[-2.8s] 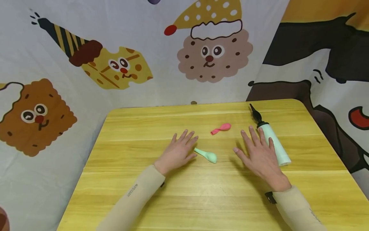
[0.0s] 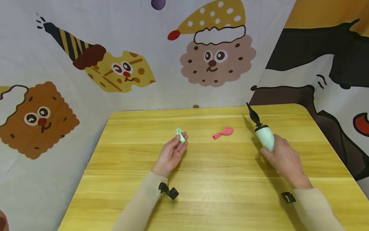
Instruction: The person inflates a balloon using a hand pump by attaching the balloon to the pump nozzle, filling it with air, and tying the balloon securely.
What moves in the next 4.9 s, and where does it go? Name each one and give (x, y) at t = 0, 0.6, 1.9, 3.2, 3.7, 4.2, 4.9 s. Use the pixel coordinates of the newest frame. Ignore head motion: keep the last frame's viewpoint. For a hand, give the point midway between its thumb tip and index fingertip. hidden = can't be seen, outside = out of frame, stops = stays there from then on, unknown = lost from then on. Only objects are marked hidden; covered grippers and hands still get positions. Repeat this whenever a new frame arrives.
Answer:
mint green balloon: (180, 133) (180, 132) (181, 128) (187, 128) (188, 124) (187, 123) (192, 114)
mint and black hand pump: (266, 139) (243, 154) (230, 163) (223, 160) (222, 157) (222, 157) (222, 151)
left hand: (182, 135) (184, 131) (188, 128) (196, 130) (193, 131) (192, 130) (196, 133)
right hand: (270, 144) (242, 154) (229, 166) (222, 162) (221, 160) (220, 159) (220, 154)

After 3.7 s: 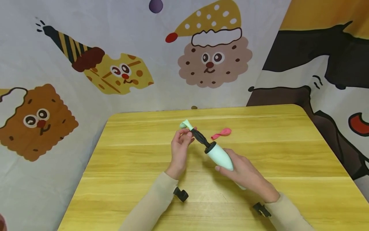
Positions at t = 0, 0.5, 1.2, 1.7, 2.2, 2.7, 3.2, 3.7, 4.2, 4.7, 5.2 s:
mint green balloon: (186, 124) (185, 124) (190, 114) (185, 121) (185, 121) (185, 122) (178, 123) (177, 122) (178, 123) (168, 126) (164, 128)
mint and black hand pump: (220, 157) (219, 157) (219, 151) (219, 153) (218, 152) (218, 153) (213, 155) (211, 157) (210, 157) (205, 159) (202, 160)
left hand: (191, 132) (190, 131) (194, 134) (191, 129) (189, 129) (190, 131) (190, 123) (188, 124) (183, 122) (177, 125) (171, 127)
right hand: (219, 160) (218, 159) (218, 154) (220, 155) (220, 154) (220, 154) (214, 156) (210, 157) (210, 157) (206, 162) (205, 162)

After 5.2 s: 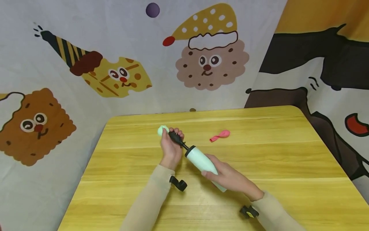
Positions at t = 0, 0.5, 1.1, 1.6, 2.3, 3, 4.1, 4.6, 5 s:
mint green balloon: (163, 130) (154, 117) (147, 121) (158, 116) (156, 118) (142, 116) (146, 115) (161, 117) (143, 112)
mint and black hand pump: (201, 162) (196, 160) (200, 166) (194, 158) (195, 161) (205, 170) (206, 169) (197, 159) (205, 166)
left hand: (169, 129) (168, 128) (160, 126) (170, 126) (168, 128) (155, 123) (159, 124) (175, 130) (157, 121)
right hand: (203, 164) (198, 163) (201, 169) (195, 162) (196, 164) (207, 173) (207, 172) (199, 162) (206, 170)

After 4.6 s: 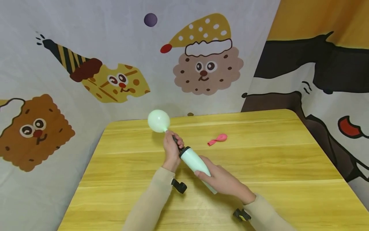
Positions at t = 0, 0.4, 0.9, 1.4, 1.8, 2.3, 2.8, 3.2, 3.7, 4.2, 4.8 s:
mint green balloon: (159, 121) (141, 116) (150, 122) (153, 119) (139, 118) (157, 123) (146, 122) (136, 121) (152, 124) (142, 121) (146, 123)
mint and black hand pump: (194, 162) (202, 169) (196, 168) (194, 163) (201, 171) (195, 164) (197, 167) (202, 173) (195, 165) (199, 168) (200, 168)
left hand: (173, 133) (155, 125) (163, 132) (165, 130) (153, 127) (172, 135) (161, 130) (150, 130) (168, 135) (159, 130) (163, 132)
right hand: (196, 165) (204, 172) (198, 175) (196, 170) (203, 178) (197, 171) (199, 173) (203, 178) (196, 171) (201, 174) (202, 175)

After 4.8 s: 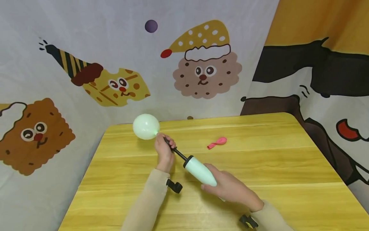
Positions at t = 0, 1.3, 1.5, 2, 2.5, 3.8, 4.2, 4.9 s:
mint green balloon: (146, 126) (134, 118) (137, 124) (154, 125) (149, 121) (156, 125) (143, 119) (150, 124)
mint and black hand pump: (200, 171) (205, 175) (204, 174) (195, 167) (201, 169) (195, 165) (204, 170) (197, 169)
left hand: (163, 135) (149, 129) (153, 131) (169, 137) (164, 132) (173, 137) (159, 129) (166, 137)

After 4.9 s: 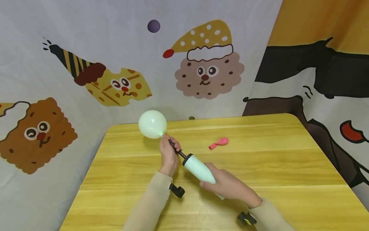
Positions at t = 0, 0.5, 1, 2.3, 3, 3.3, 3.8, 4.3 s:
mint green balloon: (152, 124) (155, 129) (139, 122) (155, 124) (141, 123) (151, 125) (152, 129) (139, 118)
mint and black hand pump: (199, 169) (196, 168) (211, 175) (197, 167) (204, 174) (200, 170) (198, 168) (211, 174)
left hand: (168, 137) (173, 141) (157, 130) (170, 137) (157, 134) (167, 137) (170, 139) (156, 130)
right hand: (201, 176) (199, 174) (213, 180) (200, 173) (206, 180) (202, 176) (201, 173) (213, 179)

